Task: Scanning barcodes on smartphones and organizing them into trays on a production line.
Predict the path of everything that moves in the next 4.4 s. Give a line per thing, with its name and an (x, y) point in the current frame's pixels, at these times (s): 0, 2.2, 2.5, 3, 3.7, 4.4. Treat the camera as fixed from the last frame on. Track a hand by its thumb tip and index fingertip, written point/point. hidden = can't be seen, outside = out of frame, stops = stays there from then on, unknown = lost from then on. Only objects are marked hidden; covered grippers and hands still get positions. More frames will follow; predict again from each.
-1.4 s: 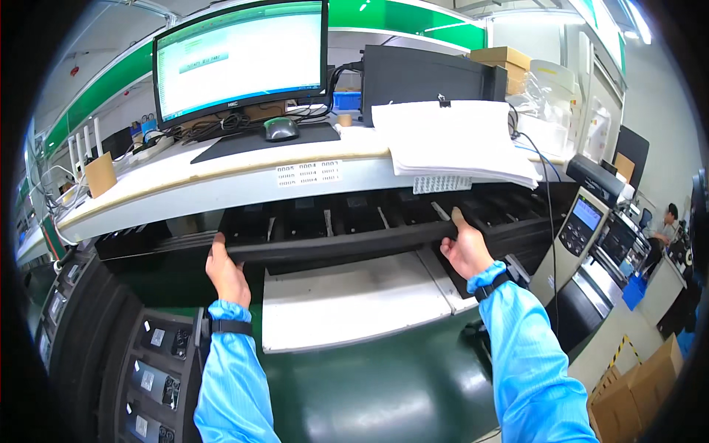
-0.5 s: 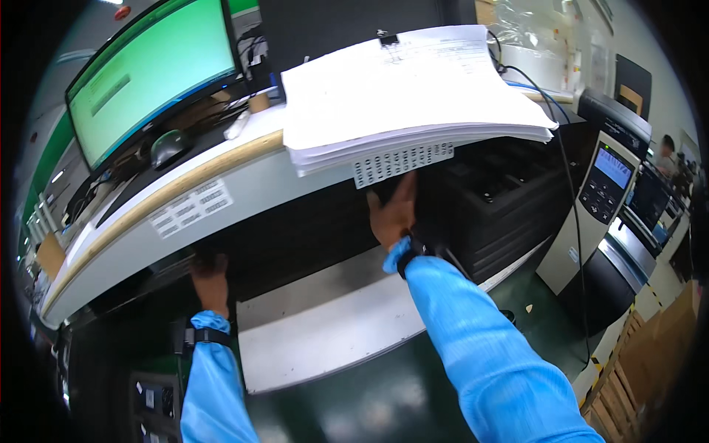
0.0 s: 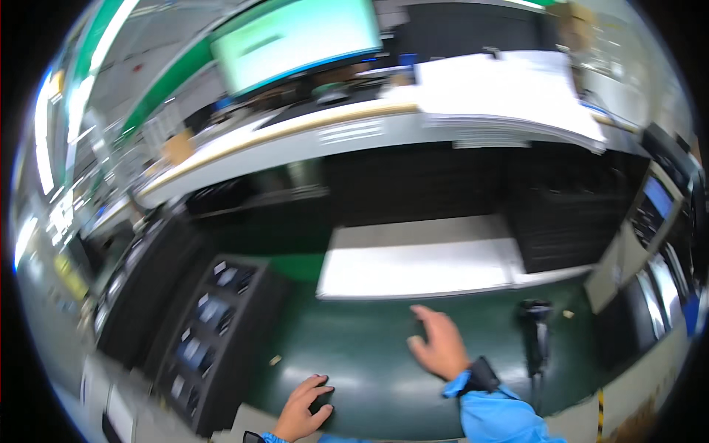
black foam tray of four phones: hidden (246, 334) (252, 330) (333, 413) (408, 363) (389, 346)
second black foam tray of phones: hidden hidden (268, 369) (310, 392) (390, 423) (378, 404)
left hand: (333, 408)/(333, 391) (216, 416)/(201, 416) (210, 415)/(200, 404) outside/(206, 431) (281, 373)/(279, 361) (268, 368)/(265, 357)
right hand: (415, 339)/(418, 309) (299, 250)/(309, 255) (306, 251)/(309, 267) (475, 427)/(460, 404) (528, 396)/(519, 374) (519, 365)/(537, 344)

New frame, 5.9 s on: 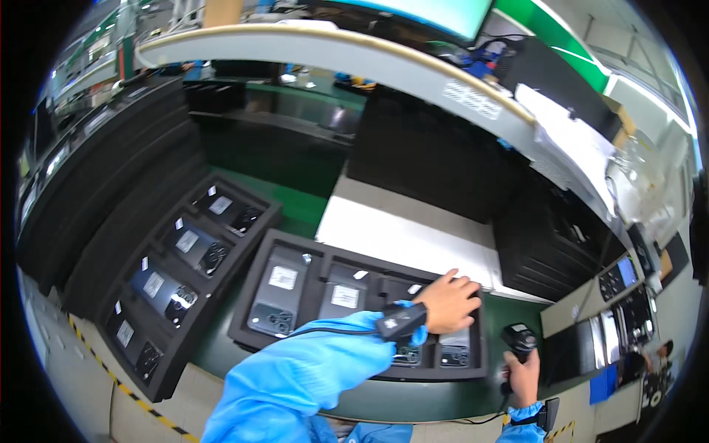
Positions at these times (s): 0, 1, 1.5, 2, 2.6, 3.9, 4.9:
black barcode scanner: (517, 349) (509, 330) (503, 329) (503, 327) (505, 329) (506, 340) (511, 331)
gray-blue smartphone: (454, 346) (455, 339) (455, 332) (455, 334) (456, 333) (459, 336) (454, 328)
left hand: (468, 322)/(471, 304) (466, 329)/(470, 307) (460, 304)/(463, 280) (459, 304)/(462, 277) (463, 304)/(464, 273) (474, 302)/(470, 283) (416, 299)/(417, 279)
right hand: (507, 355)/(515, 345) (503, 332)/(513, 329) (498, 331)/(509, 334) (498, 332)/(508, 335) (500, 331)/(508, 337) (530, 331)/(525, 347) (506, 335)/(502, 327)

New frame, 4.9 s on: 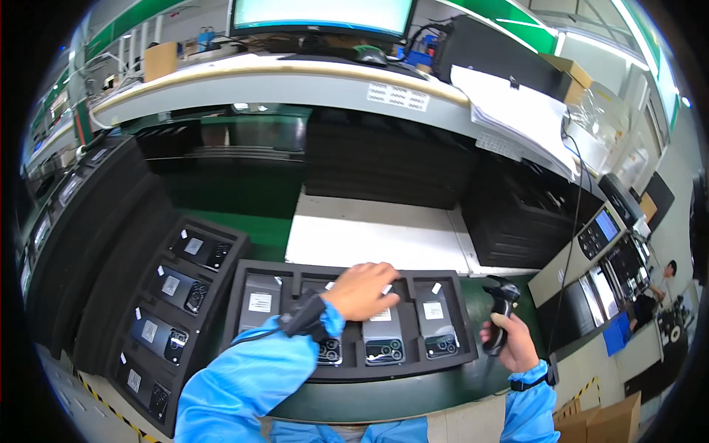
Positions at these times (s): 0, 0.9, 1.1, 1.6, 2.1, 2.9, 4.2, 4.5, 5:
white printed label: hidden hidden hidden hidden hidden hidden (604, 277) (613, 269) (440, 298)
left hand: (395, 297)/(393, 278) (400, 304)/(399, 288) (404, 298)/(400, 283) (400, 287)/(395, 271) (398, 287)/(396, 262) (396, 286)/(394, 260) (395, 287)/(390, 276) (397, 286)/(392, 276) (389, 286)/(381, 280)
right hand: (496, 315)/(491, 307) (494, 320)/(498, 315) (486, 316)/(490, 314) (484, 314)/(487, 311) (484, 313)/(489, 312) (482, 314)/(485, 313) (590, 277)/(584, 277) (609, 262)/(598, 268) (442, 313)/(437, 324)

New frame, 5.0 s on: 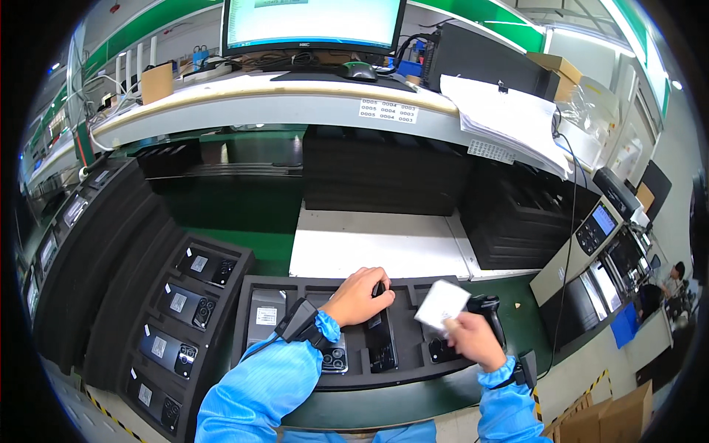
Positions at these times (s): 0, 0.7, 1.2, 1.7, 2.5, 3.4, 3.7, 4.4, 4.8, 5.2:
black barcode scanner: (489, 313) (491, 311) (377, 323) (374, 338) (496, 308) (492, 304) stops
gray-blue smartphone: (331, 349) (331, 349) (331, 349) (323, 339) (319, 335) (323, 329) stops
white printed label: (442, 305) hidden hidden hidden hidden (406, 346) stops
left hand: (392, 295)/(384, 290) (396, 311)/(396, 289) (346, 285)/(336, 277) (352, 295)/(339, 282) (341, 283)/(342, 274) (327, 281)/(325, 281) (325, 285)/(328, 270) (325, 284)/(331, 260) stops
right hand: (444, 319)/(440, 330) (491, 317)/(510, 291) (376, 335)/(395, 287) (367, 353)/(388, 312) (493, 312)/(505, 289) (486, 311)/(501, 291) stops

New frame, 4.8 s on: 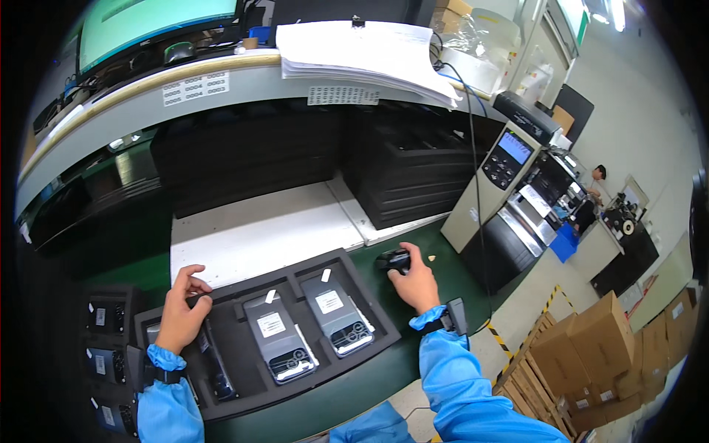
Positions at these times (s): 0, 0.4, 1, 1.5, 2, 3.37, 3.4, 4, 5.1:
black barcode scanner: (397, 265) (401, 261) (410, 278) (410, 278) (410, 278) (236, 365) (251, 360) (432, 268) (423, 270)
gray-blue smartphone: (212, 357) (213, 351) (206, 350) (207, 361) (230, 354) stops
gray-blue smartphone: (148, 365) (148, 365) (148, 365) (148, 365) (148, 365) (148, 365) (148, 365) (148, 365) (175, 372)
white printed label: (535, 200) (535, 200) (531, 199) (378, 254) (248, 350) stops
left hand: (206, 301)/(203, 270) (208, 295)/(208, 268) (204, 295)/(205, 287) (198, 295)/(202, 285) (237, 302)/(226, 284) (136, 299)/(143, 294) (135, 300)/(142, 296) (133, 305)/(135, 298) (178, 319)/(163, 293)
right hand: (394, 272)/(405, 244) (397, 269)/(409, 241) (515, 187)/(503, 187) (361, 273)/(352, 283) (282, 354)/(298, 349) (241, 390)/(237, 375) (256, 385)/(251, 368) (428, 277)/(430, 272) (420, 278)/(423, 279)

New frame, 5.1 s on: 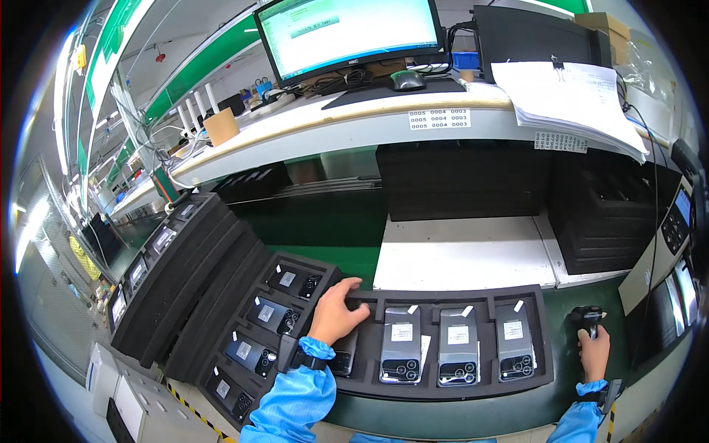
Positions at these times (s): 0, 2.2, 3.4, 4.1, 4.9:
black foam tray of four phones: (430, 341) (430, 341) (429, 344) (455, 290) (469, 251)
white printed label: hidden (648, 312) (361, 355) hidden hidden
left hand: (365, 306)/(358, 281) (359, 289)/(362, 290) (342, 350)/(326, 313) (363, 322)/(348, 305) (405, 284)/(394, 259)
right hand: (583, 332)/(585, 334) (638, 325)/(636, 317) (524, 391)/(546, 364) (532, 318)/(547, 302) (575, 338)/(587, 332)

